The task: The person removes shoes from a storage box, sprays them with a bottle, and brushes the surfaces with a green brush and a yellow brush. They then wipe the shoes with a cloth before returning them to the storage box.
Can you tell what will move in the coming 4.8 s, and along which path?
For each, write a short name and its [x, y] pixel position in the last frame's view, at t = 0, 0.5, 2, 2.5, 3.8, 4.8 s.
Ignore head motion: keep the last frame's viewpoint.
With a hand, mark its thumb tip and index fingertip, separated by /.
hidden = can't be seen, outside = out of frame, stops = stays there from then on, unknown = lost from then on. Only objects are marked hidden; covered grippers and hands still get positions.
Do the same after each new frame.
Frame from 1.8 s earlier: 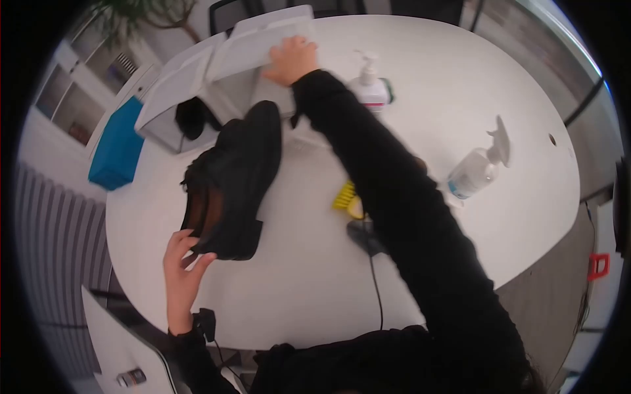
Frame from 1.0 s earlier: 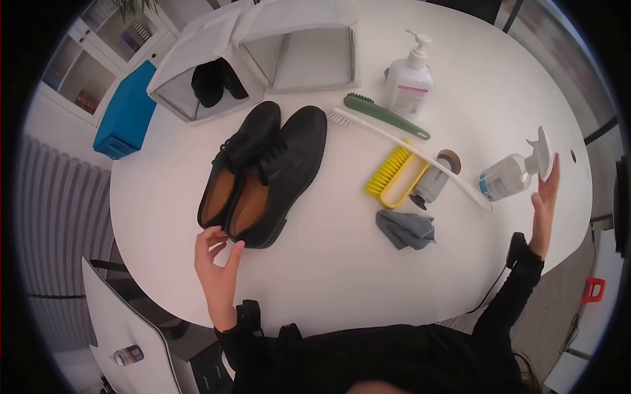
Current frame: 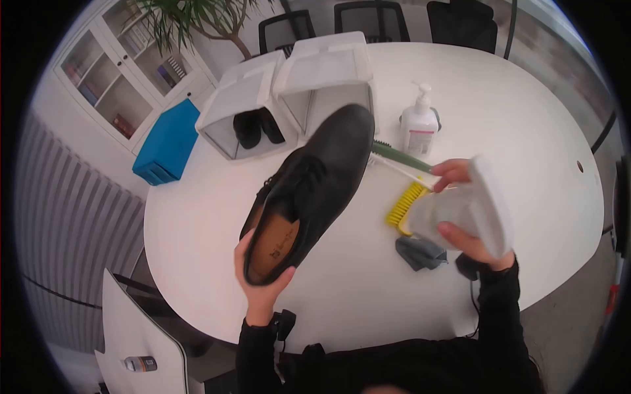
black leather lace-up shoe: [311, 192] [304, 174] [298, 177] [296, 175] [299, 180] [321, 199]
clear spray bottle with white trigger: [458, 212] [414, 221] [385, 239] [373, 253] [388, 219] [426, 183]
left hand: [291, 267]/[251, 231] [282, 282]/[219, 255] [277, 281]/[232, 249] [275, 279]/[229, 249] [283, 282]/[222, 253] [275, 277]/[273, 276]
right hand: [440, 226]/[445, 172] [392, 236]/[379, 203] [366, 247]/[349, 226] [352, 259]/[343, 239] [369, 232]/[354, 201] [402, 194]/[402, 153]

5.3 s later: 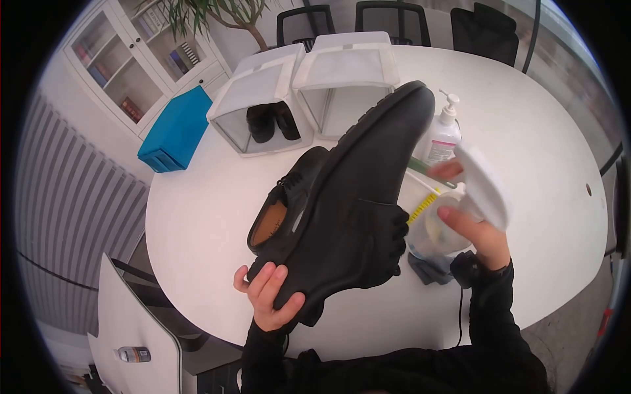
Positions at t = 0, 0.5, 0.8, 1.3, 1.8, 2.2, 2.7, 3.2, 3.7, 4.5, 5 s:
black leather lace-up shoe: [350, 212] [343, 205] [347, 209] [337, 204] [334, 205] [341, 208] [346, 214] [340, 208] [325, 199] [274, 183] [231, 184]
clear spray bottle with white trigger: [461, 205] [441, 230] [457, 212] [442, 238] [446, 229] [454, 203] [453, 202] [426, 249] [382, 287] [315, 323] [296, 307]
left hand: [295, 287]/[305, 295] [292, 284]/[301, 292] [291, 285]/[305, 294] [291, 275]/[308, 285] [288, 275]/[305, 285] [294, 276]/[310, 283] [302, 281]/[314, 285] [301, 274]/[310, 279] [290, 265]/[303, 270] [257, 266]/[247, 256] [221, 277]/[196, 238]
right hand: [441, 213]/[442, 168] [424, 244]/[415, 216] [438, 222]/[438, 177] [426, 243]/[415, 215] [430, 230]/[421, 196] [438, 205]/[442, 160] [433, 208]/[435, 169] [412, 247]/[407, 222] [378, 284]/[376, 266] [322, 318]/[301, 306] [301, 308]/[281, 295]

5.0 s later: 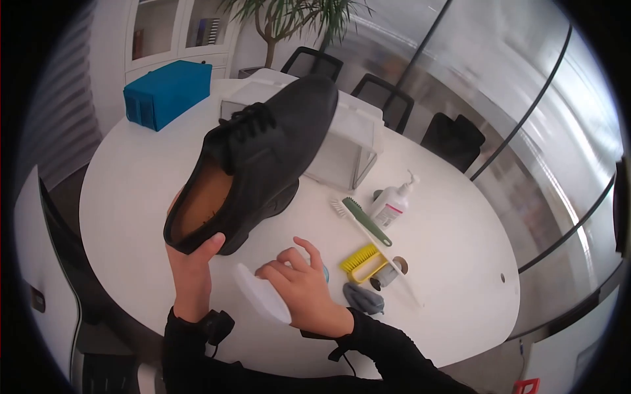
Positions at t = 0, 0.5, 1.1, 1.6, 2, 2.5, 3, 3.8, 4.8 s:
black leather lace-up shoe: [256, 161] [260, 164] [292, 254] [297, 249] stops
black leather lace-up shoe: [279, 200] [279, 200] [279, 200] [279, 200] [279, 200] [279, 200] [258, 207] [237, 180] [289, 193]
clear spray bottle with white trigger: [269, 291] [265, 294] [379, 276] [361, 274] [351, 277] [353, 274] [355, 272] [357, 268] [379, 229]
left hand: [218, 234]/[195, 189] [207, 237]/[198, 200] [254, 285]/[241, 247] [297, 305]/[309, 270] [339, 309]/[341, 263] [324, 302]/[338, 266] [238, 244]/[229, 204] [194, 219]/[189, 194] [255, 272]/[216, 230]
right hand: [270, 294]/[262, 274] [269, 295]/[260, 271] [370, 277]/[384, 246] [346, 288]/[351, 247] [342, 286]/[350, 249] [341, 285]/[350, 250] [342, 283]/[351, 249] [339, 280]/[347, 247] [362, 236]/[371, 208]

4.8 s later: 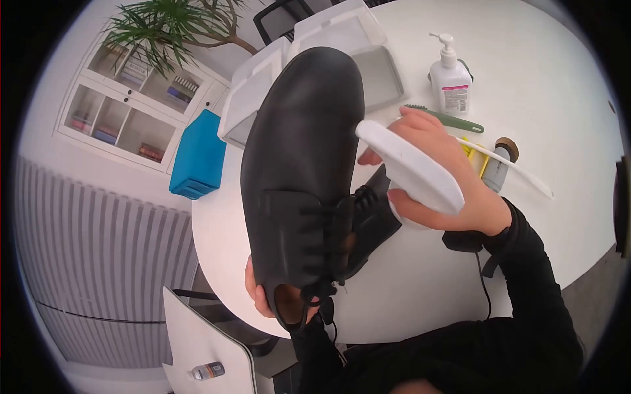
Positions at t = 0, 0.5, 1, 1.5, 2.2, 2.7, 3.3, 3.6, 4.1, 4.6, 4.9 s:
black leather lace-up shoe: [301, 192] [309, 191] [313, 193] [317, 199] [321, 197] [311, 192] [286, 181] [282, 186] [315, 196] stops
clear spray bottle with white trigger: [412, 175] [422, 162] [423, 154] [413, 161] [387, 214] [370, 269] [368, 236] [491, 124] [567, 129] stops
left hand: [313, 291]/[252, 286] [327, 288]/[265, 286] [324, 282]/[279, 281] [296, 274]/[300, 275] [307, 261]/[318, 257] [304, 260]/[303, 250] [270, 263]/[258, 239] [266, 249]/[256, 231] [295, 240]/[280, 218] [278, 258]/[251, 236] [323, 288]/[293, 246]
right hand: [398, 197]/[377, 159] [417, 176]/[388, 141] [415, 163]/[395, 139] [405, 173]/[388, 150] [392, 220]/[368, 201] [366, 271]/[354, 260] [367, 245]/[351, 227] [467, 124]/[462, 81] [570, 97]/[577, 91] [571, 116]/[591, 98] [557, 174]/[566, 157]

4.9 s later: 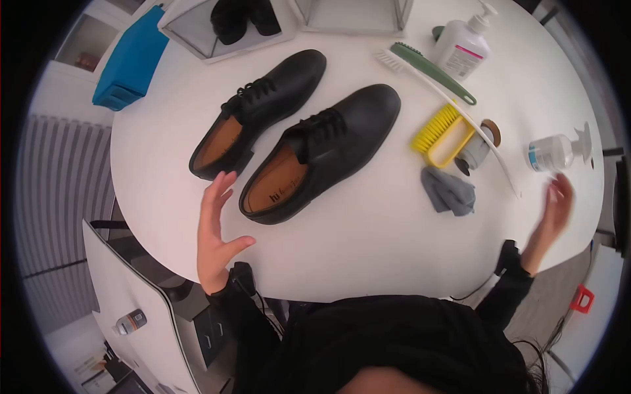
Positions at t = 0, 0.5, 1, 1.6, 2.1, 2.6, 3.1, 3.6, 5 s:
black leather lace-up shoe: [321, 152] [321, 152] [323, 151] [318, 156] [317, 155] [313, 182] [313, 181] [313, 179] [309, 179]
green shoe brush: [433, 72] [433, 72] [433, 72] [433, 72] [438, 70] [420, 153] [400, 169] [393, 157] [404, 156]
left hand: [258, 238]/[221, 171] [279, 236]/[239, 163] [285, 225]/[258, 165] [275, 229]/[254, 173] [282, 231]/[254, 167] [270, 250]/[256, 192] [268, 248]/[256, 189] [268, 248]/[257, 189] [263, 241]/[247, 181]
right hand: [546, 184]/[558, 175] [441, 193]/[445, 176] [475, 168]/[477, 160] [472, 97]/[471, 84] [463, 84]/[461, 76] [445, 196]/[442, 173] [425, 207]/[419, 174] [415, 195]/[411, 164] [419, 200]/[416, 169]

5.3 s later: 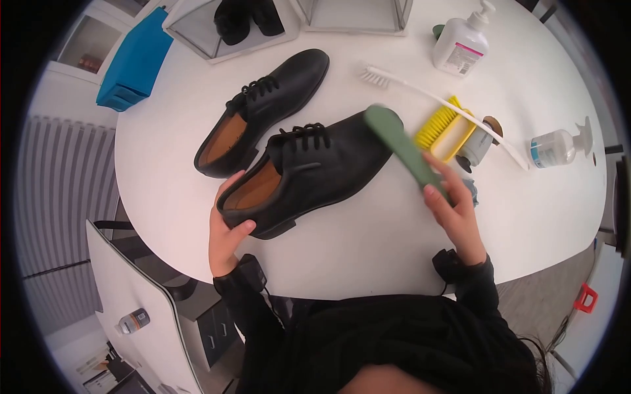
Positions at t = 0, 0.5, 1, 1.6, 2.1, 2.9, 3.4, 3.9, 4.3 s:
green shoe brush: [406, 151] [407, 154] [403, 157] [364, 198] [351, 200] [334, 195] [343, 179] [363, 173] [361, 170]
right hand: [424, 198]/[420, 167] [426, 198]/[421, 167] [430, 197]/[424, 167] [397, 224]/[384, 191] [390, 226]/[372, 198] [370, 229]/[354, 198] [372, 219]/[360, 184] [400, 202]/[385, 172] [395, 203]/[381, 173]

